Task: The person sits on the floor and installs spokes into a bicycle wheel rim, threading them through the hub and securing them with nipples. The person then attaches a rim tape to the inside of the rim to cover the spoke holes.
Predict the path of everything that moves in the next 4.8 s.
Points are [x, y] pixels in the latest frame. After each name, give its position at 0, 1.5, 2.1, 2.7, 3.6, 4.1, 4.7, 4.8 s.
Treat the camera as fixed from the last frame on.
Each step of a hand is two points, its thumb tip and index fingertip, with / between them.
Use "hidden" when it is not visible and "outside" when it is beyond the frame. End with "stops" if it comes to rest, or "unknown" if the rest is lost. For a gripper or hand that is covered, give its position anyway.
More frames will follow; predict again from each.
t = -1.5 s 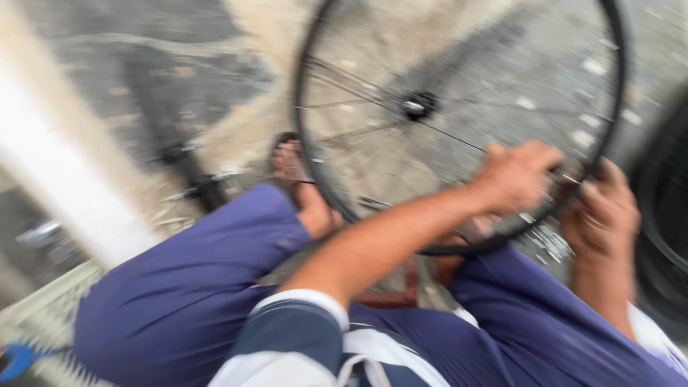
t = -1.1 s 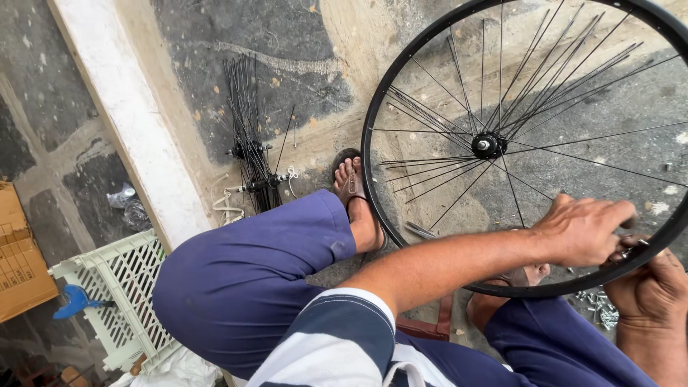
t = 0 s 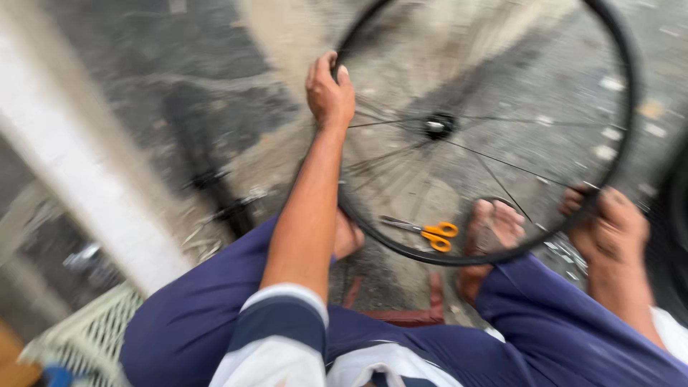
black spoked bicycle wheel: [464, 118] [453, 128] [454, 128] [453, 136] stops
left hand: [342, 64]/[334, 50] [556, 192]/[575, 191] [567, 204]/[572, 198] [573, 201]/[557, 202] [567, 205]/[560, 202] [566, 206]/[559, 202] [570, 203]/[562, 198] [566, 199]/[560, 199]
right hand: [603, 189]/[584, 195] [584, 194]/[582, 189] [580, 196]/[581, 190] [577, 210]/[574, 202] [575, 226]/[572, 218] [558, 223]/[554, 222] [570, 233]/[561, 221] [565, 235]/[558, 221]

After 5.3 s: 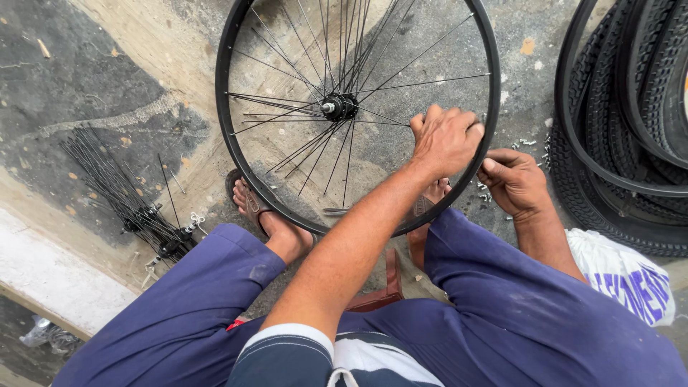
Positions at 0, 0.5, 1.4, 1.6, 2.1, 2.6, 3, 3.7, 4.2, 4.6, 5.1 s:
black spoked bicycle wheel: [350, 99] [351, 98] [347, 86] [347, 84] [344, 84] [346, 81] [345, 80] [346, 85] [354, 78] [359, 77] [361, 79]
left hand: [478, 127]/[472, 133] [447, 132]/[423, 130] [450, 156]/[456, 156] [455, 146]/[461, 147] [461, 139]/[467, 145] [462, 137]/[466, 145] [459, 138]/[465, 148] [460, 151]/[456, 145] [472, 141]/[473, 119] [477, 143]/[475, 120] [479, 138]/[476, 120]
right hand: [488, 164]/[482, 157] [489, 151]/[485, 150] [492, 133]/[490, 128] [492, 148]/[492, 143] [473, 158]/[477, 146] [472, 155]/[475, 147] [475, 153]/[483, 144] [480, 152]/[484, 139] stops

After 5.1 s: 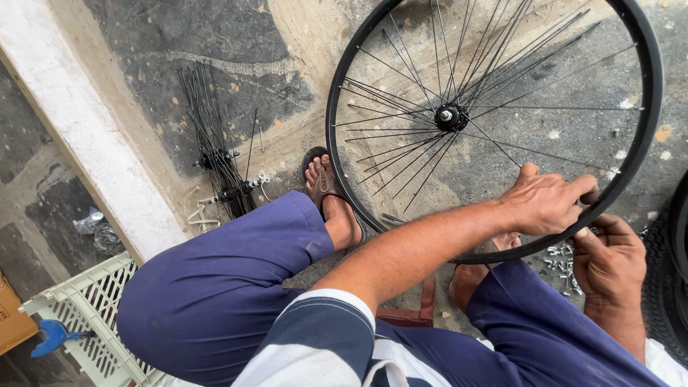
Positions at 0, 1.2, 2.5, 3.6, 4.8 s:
black spoked bicycle wheel: [478, 117] [478, 112] [477, 104] [466, 104] [464, 149]
left hand: [586, 216]/[589, 197] [571, 216]/[569, 209] outside outside [402, 138]/[404, 122]
right hand: [580, 228]/[584, 216] [589, 220]/[578, 218] [578, 208]/[570, 205] [569, 205]/[565, 195] [577, 247]/[575, 240]

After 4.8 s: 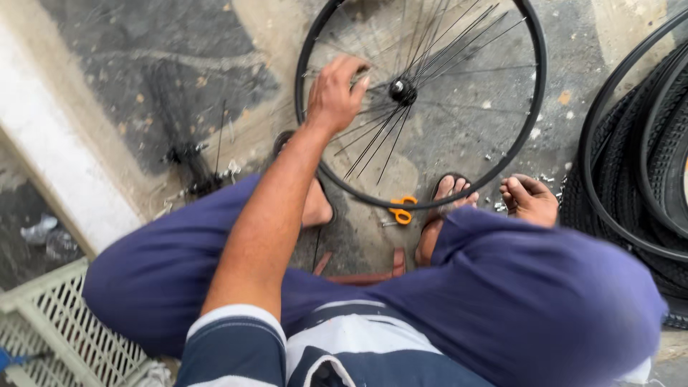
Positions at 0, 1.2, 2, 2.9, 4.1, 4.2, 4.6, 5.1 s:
black spoked bicycle wheel: [414, 86] [331, 173] [374, 126] [393, 88] [393, 80] [395, 83] [399, 95] [395, 85]
left hand: [364, 80]/[364, 67] [344, 204]/[337, 192] [359, 193]/[349, 173] [371, 107]/[375, 117] [368, 129]/[372, 128] [388, 150]/[393, 150] [432, 157]/[432, 152] [444, 172]/[440, 177]
right hand: [513, 179]/[511, 176] outside [482, 233]/[468, 247] [466, 182]/[467, 193] [433, 186]/[432, 195] [432, 188]/[432, 198] [432, 192]/[436, 200] [449, 193]/[451, 192]

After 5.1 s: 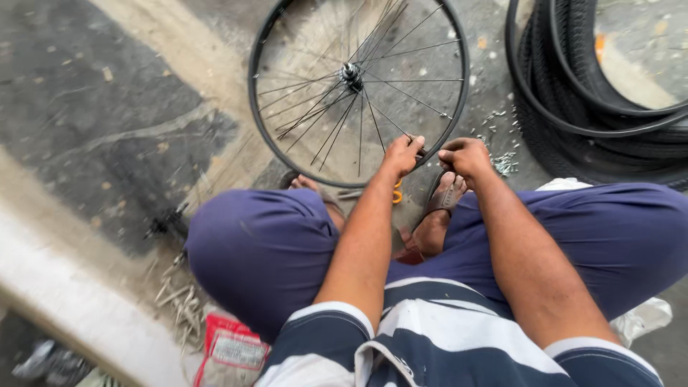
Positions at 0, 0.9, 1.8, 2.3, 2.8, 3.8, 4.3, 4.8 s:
left hand: [426, 132]/[424, 140] [437, 123]/[435, 133] [435, 126]/[434, 138] [442, 132]/[437, 136] [440, 137]/[431, 142] [437, 142]/[427, 148] [437, 141]/[427, 146] [412, 154]/[408, 154]
right hand: [438, 149]/[439, 149] [445, 144]/[458, 131] [442, 148]/[449, 142] [440, 151]/[442, 143] [445, 148]/[442, 142] [453, 141]/[458, 141] [445, 143]/[452, 140] [449, 135]/[456, 132]

